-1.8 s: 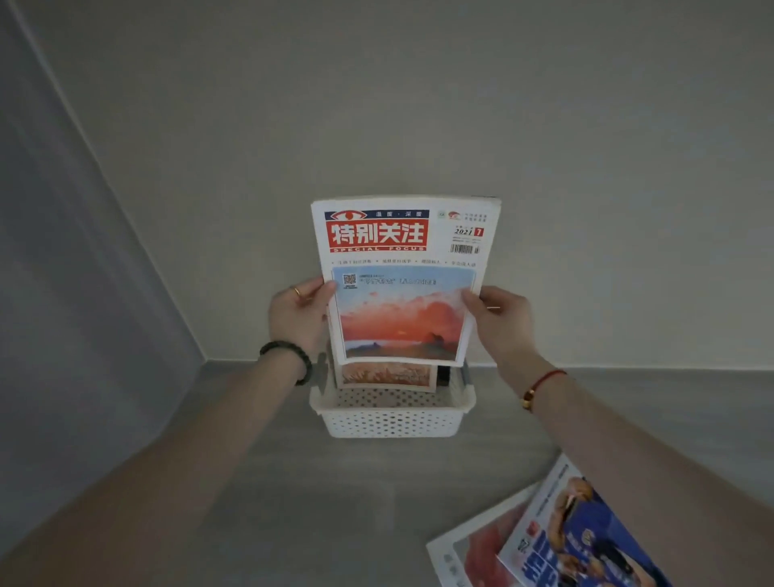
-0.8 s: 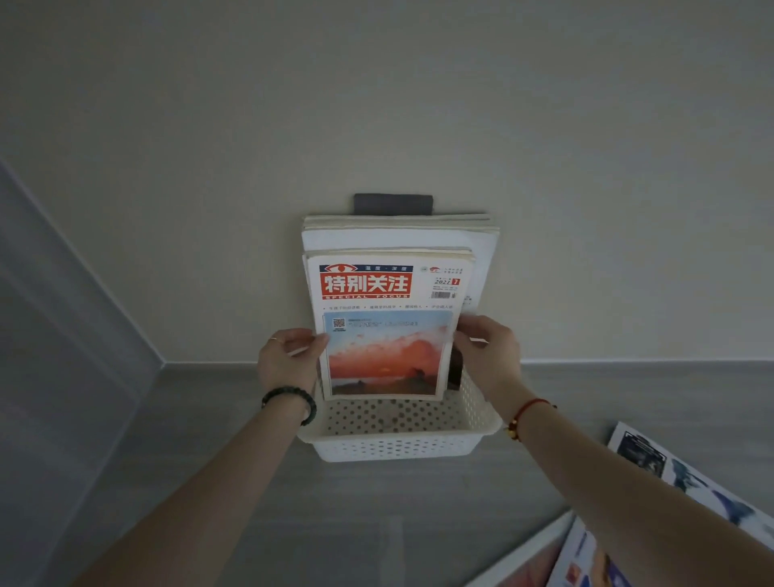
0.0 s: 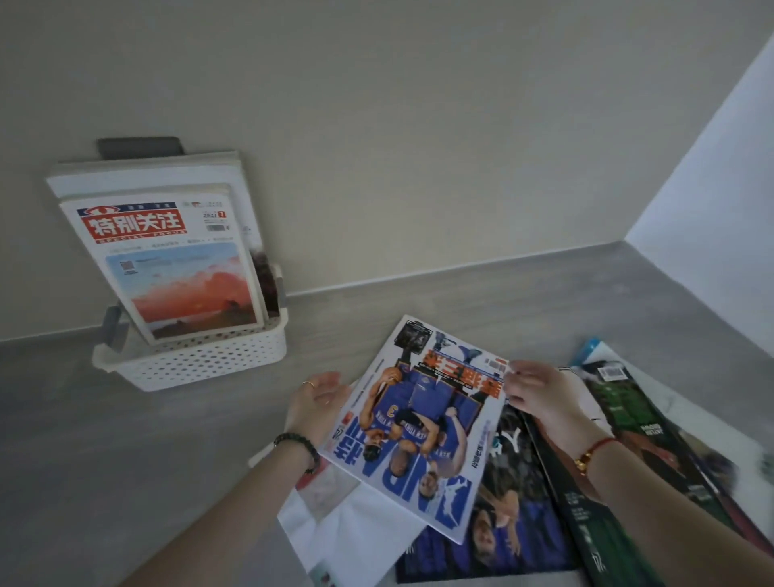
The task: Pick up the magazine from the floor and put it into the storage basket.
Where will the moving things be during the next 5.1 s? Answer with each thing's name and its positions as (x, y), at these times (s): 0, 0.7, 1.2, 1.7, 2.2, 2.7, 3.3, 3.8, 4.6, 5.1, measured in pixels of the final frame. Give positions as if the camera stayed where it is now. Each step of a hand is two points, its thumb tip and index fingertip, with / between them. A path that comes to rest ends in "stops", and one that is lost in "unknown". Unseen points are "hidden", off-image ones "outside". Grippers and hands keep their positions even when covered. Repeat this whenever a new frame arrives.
navy NBA magazine with Wolves player cover: (420, 421) (438, 440) (463, 308) (319, 371) (134, 199) (182, 239) (184, 259) (186, 258) (176, 263) (176, 263)
white magazine with red calligraphy and flags cover: (339, 514) (339, 514) (339, 514) (339, 514) (339, 514) (339, 514) (339, 514) (339, 514) (339, 514) (388, 492)
left hand: (349, 381)/(342, 374) (377, 440)/(373, 436) (329, 330)/(331, 317) (243, 368)/(245, 339) (45, 216)/(43, 203) (102, 243)/(99, 230) (113, 265)/(97, 255) (113, 257)/(110, 245) (294, 429)/(276, 402) (347, 425)/(334, 413)
right hand: (504, 384)/(503, 368) (484, 431)/(479, 428) (487, 331)/(484, 324) (384, 350)/(377, 316) (234, 204)/(236, 191) (265, 250)/(258, 246) (242, 246)/(271, 224) (231, 250)/(244, 229) (426, 386)/(432, 350) (466, 486)/(469, 455)

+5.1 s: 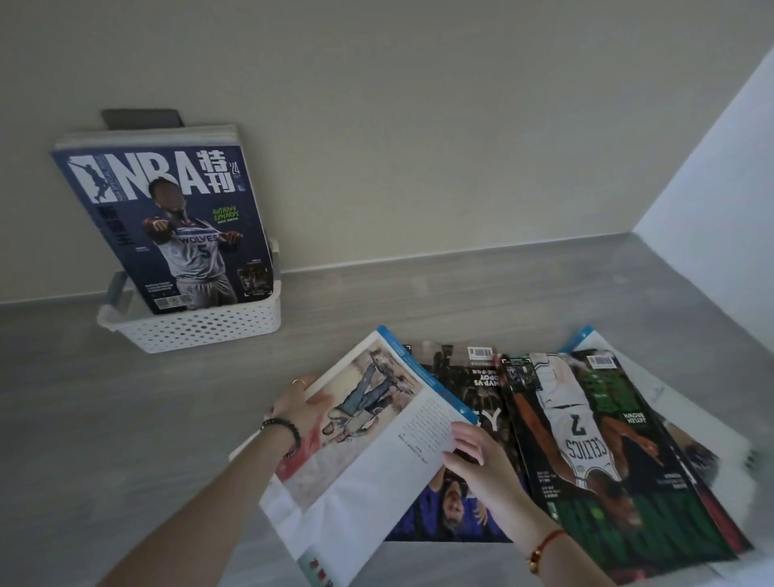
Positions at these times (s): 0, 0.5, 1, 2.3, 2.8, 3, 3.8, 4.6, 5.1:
white magazine with red calligraphy and flags cover: (359, 454) (443, 399) (341, 344) (248, 249) (240, 249) (224, 244) (189, 238) stops
green NBA magazine with Celtics player on back: (601, 454) (601, 454) (601, 454) (601, 454) (601, 454) (601, 454) (601, 454) (617, 456) (745, 431)
left hand: (331, 395)/(322, 384) (346, 372)/(340, 364) (202, 357)/(237, 357) (128, 228)/(107, 210) (121, 232)/(99, 229) (123, 254)/(102, 246) (458, 380)/(449, 366) (541, 452)/(542, 437) (548, 370)/(560, 366)
right hand: (439, 457)/(446, 429) (480, 351)/(421, 389) (363, 342)/(360, 324) (222, 227)/(254, 194) (239, 236)/(267, 200) (293, 251)/(312, 212) (600, 397)/(602, 367) (624, 464)/(658, 442) unknown

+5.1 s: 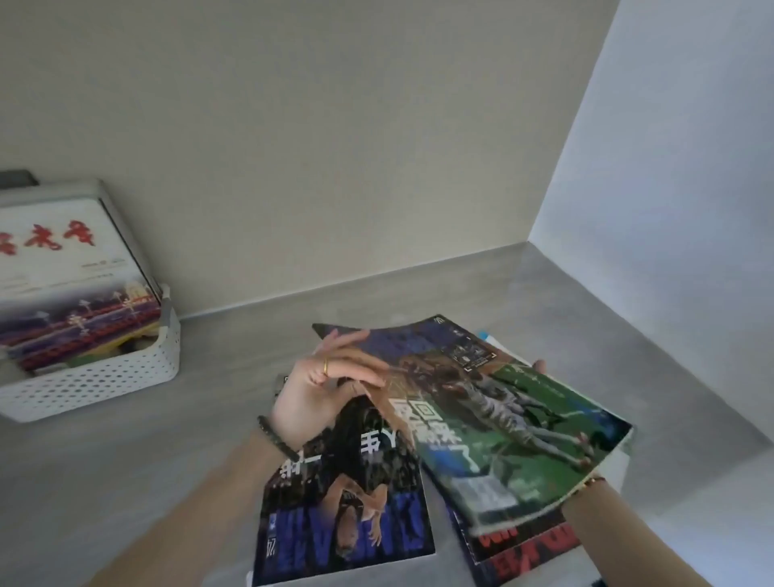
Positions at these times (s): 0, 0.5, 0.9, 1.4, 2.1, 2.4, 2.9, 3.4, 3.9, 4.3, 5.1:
green NBA magazine with Celtics player on back: (478, 411) (244, 411) outside (14, 263) (51, 290) (41, 278) (63, 288) (49, 289) stops
white NBA playoffs magazine with four players: (342, 472) (342, 472) (342, 472) (342, 472) (342, 472) (342, 472) (342, 472) (342, 472) (358, 463) (352, 455) (252, 409)
left hand: (379, 381)/(390, 375) (139, 429)/(156, 401) outside outside outside outside outside (121, 368)/(117, 354) (287, 437)/(280, 434) (287, 461)/(291, 441) (73, 406)/(50, 333)

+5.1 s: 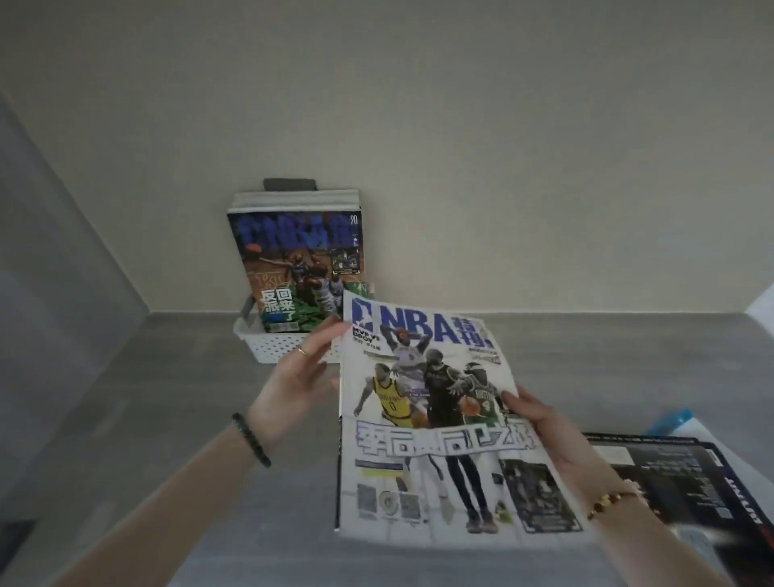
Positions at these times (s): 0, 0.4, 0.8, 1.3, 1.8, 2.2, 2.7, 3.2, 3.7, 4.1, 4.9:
white NBA playoffs magazine with four players: (435, 418) (351, 335) (314, 218) (340, 269) (332, 288) (330, 287) (311, 283) stops
magazine with woman and pink title on cover: (683, 514) (683, 514) (683, 514) (683, 514) (683, 514) (683, 514) (683, 514) (683, 514) (651, 537) (626, 531) (573, 477)
left hand: (356, 379)/(358, 317) (257, 332)/(265, 312) (217, 222)/(219, 209) (258, 257)/(250, 251) (254, 274)/(246, 268) (251, 234)/(246, 231) (315, 304)/(316, 304) (549, 453)/(541, 451) (625, 556)/(629, 483) (578, 577)/(615, 514) (582, 477)/(582, 482)
right hand: (494, 403)/(473, 384) (385, 321)/(379, 290) (342, 218)/(342, 204) (362, 271)/(363, 263) (353, 272)/(357, 268) (331, 247)/(353, 230) (449, 338)/(478, 312) (689, 545)/(728, 534) outside/(652, 520) outside/(633, 523) (650, 517)/(649, 502)

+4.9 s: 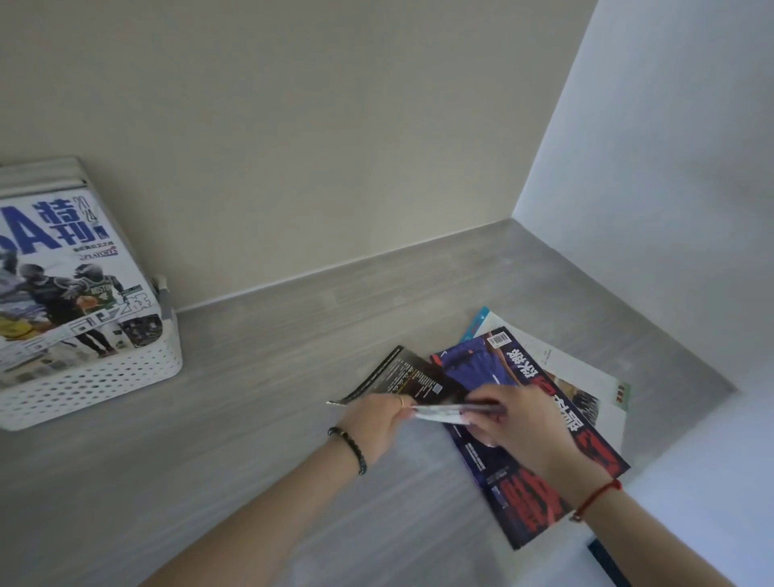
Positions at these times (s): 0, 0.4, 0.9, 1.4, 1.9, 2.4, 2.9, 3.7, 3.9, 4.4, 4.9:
magazine with woman and pink title on cover: (417, 397) (328, 332) (114, 246) (141, 315) (133, 314) (77, 311) stops
white NBA magazine with large 3 on cover: (522, 430) (522, 430) (522, 430) (522, 430) (522, 430) (522, 430) (522, 430) (510, 408) (499, 392) (333, 326) (27, 234)
left hand: (412, 401)/(416, 403) (219, 340)/(223, 357) outside outside outside (190, 339)/(182, 328) (441, 425)/(432, 375) (476, 439)/(483, 429) (470, 353)/(468, 365) (221, 294)/(226, 330) outside
right hand: (462, 412)/(459, 400) (354, 341)/(374, 301) (99, 227)/(92, 228) (102, 276)/(97, 273) (124, 296)/(162, 246) (379, 348)/(401, 305) (523, 444)/(550, 398) (553, 429)/(556, 405) (580, 403)/(550, 412) (398, 331)/(392, 321) (115, 221)/(103, 205)

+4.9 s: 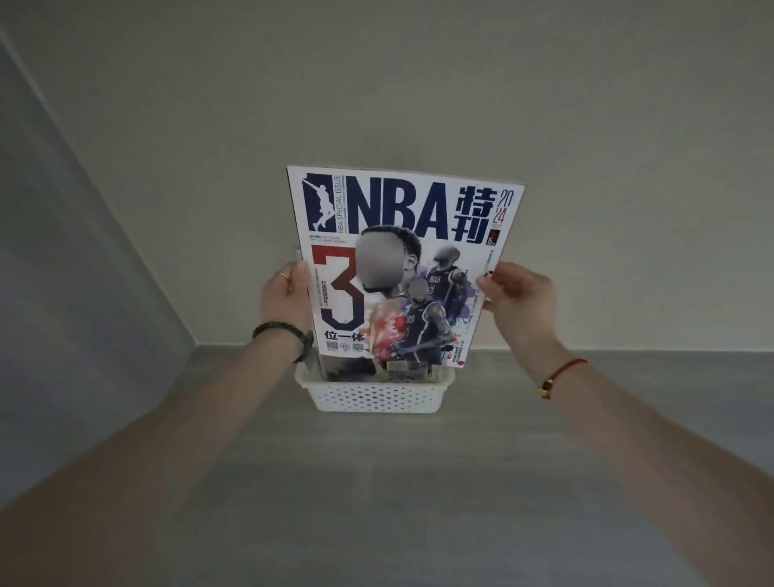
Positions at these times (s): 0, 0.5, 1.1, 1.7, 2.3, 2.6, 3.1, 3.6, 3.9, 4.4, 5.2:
white NBA magazine with large 3 on cover: (397, 272) (365, 293) (382, 315) (379, 320) (370, 319) stops
white magazine with red calligraphy and forest cover: outside outside outside outside outside outside outside outside outside (760, 420) (381, 288)
left hand: (300, 261)/(321, 275) (289, 292)/(304, 297) (322, 263)/(321, 262) (313, 272)/(315, 275) (569, 440)/(531, 392) outside/(773, 507) outside outside outside (619, 406)/(660, 413) (316, 305)/(314, 298)
right hand: (478, 280)/(472, 265) (431, 285)/(426, 272) (399, 279)/(436, 254) (413, 285)/(440, 260) (769, 558)/outside outside outside outside outside outside (430, 291)/(428, 285)

